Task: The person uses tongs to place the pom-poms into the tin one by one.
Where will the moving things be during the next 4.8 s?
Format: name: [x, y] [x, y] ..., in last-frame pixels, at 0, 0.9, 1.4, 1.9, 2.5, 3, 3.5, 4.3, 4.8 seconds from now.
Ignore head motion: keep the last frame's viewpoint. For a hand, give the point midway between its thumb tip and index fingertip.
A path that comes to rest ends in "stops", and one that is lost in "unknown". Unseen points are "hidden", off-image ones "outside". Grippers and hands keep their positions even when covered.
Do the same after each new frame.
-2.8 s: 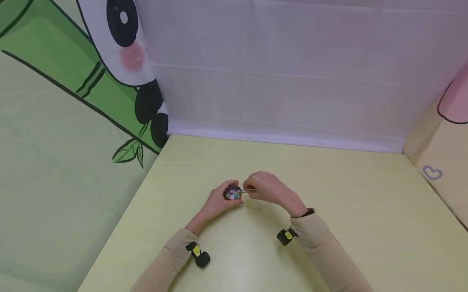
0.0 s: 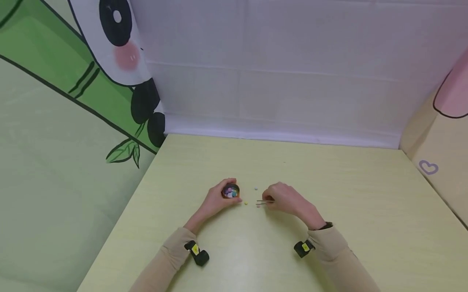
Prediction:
small metal tongs: [265, 202] [267, 205] [261, 207] [253, 201] [241, 195] [235, 193] [234, 193] [238, 195] [245, 196]
pink pom-pom: [258, 206] [259, 206] [252, 208] [244, 202] [232, 197] [225, 194] hidden hidden hidden
right hand: [261, 204] [262, 207] [257, 209] [250, 203] [238, 197] [231, 195] [231, 195] [235, 197] [241, 198]

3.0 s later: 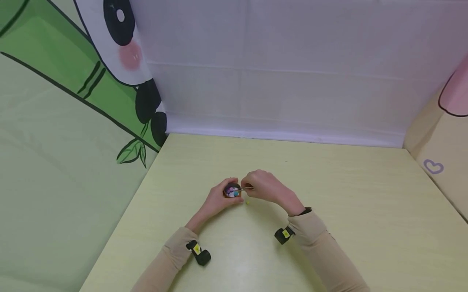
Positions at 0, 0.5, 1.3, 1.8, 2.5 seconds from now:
small metal tongs: [245, 188] [244, 188] [248, 190] [255, 191] [268, 193]
right hand: [241, 190] [241, 191] [245, 192] [252, 193] [265, 195]

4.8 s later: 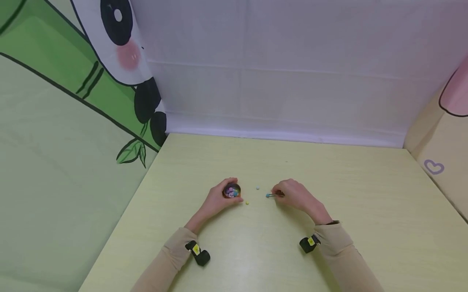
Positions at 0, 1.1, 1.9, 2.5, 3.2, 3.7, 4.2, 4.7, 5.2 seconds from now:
small metal tongs: [276, 195] [271, 186] [256, 185] [247, 184] [244, 186] [250, 182] [259, 182] [265, 187] [275, 184]
teal pom-pom: [268, 195] [264, 186] [249, 186] [240, 185] [237, 188] hidden hidden hidden hidden
right hand: [269, 196] [266, 188] [251, 186] [243, 186] [240, 187] [245, 184] [253, 184] [261, 189] [269, 187]

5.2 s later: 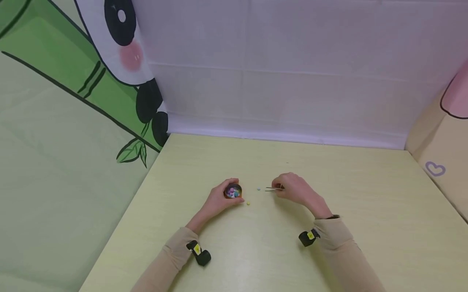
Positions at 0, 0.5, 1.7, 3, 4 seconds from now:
small metal tongs: [274, 188] [279, 190] [283, 187] [272, 182] [256, 181]
pale pink pom-pom: [274, 191] [274, 191] [275, 188] [265, 183] [249, 182]
right hand: [268, 191] [274, 192] [276, 190] [265, 184] [250, 181]

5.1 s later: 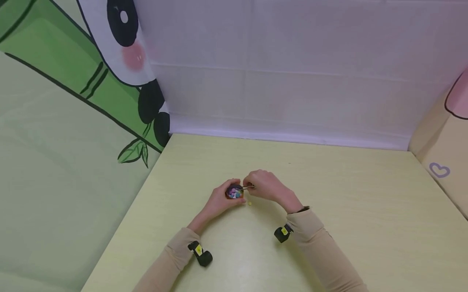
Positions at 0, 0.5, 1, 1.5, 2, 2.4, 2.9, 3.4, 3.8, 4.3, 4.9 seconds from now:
small metal tongs: [246, 187] [250, 186] [259, 182] [264, 185] [268, 185] [269, 186] [270, 186] [274, 182] [272, 184] [267, 186] [259, 189]
light blue pom-pom: hidden hidden hidden [263, 188] [263, 188] [263, 188] [264, 186] [268, 183] [264, 185] [260, 186] [251, 189]
right hand: [241, 188] [246, 187] [253, 182] [258, 186] [263, 187] [263, 187] [264, 187] [269, 184] [265, 186] [260, 187] [252, 189]

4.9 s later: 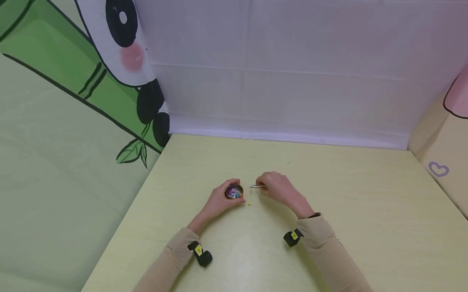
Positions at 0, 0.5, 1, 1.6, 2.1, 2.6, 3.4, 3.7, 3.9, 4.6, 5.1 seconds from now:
small metal tongs: [259, 187] [256, 184] [252, 183] [257, 179] [256, 181] [253, 191] [259, 199] [261, 200] [260, 200] [255, 205] [257, 204]
left hand: [236, 190] [238, 189] [240, 187] [246, 182] [244, 183] [238, 189] [237, 190] [239, 188] [239, 188] [234, 191] [235, 190]
right hand: [252, 187] [250, 185] [247, 184] [253, 180] [252, 182] [248, 191] [253, 200] [255, 200] [255, 201] stops

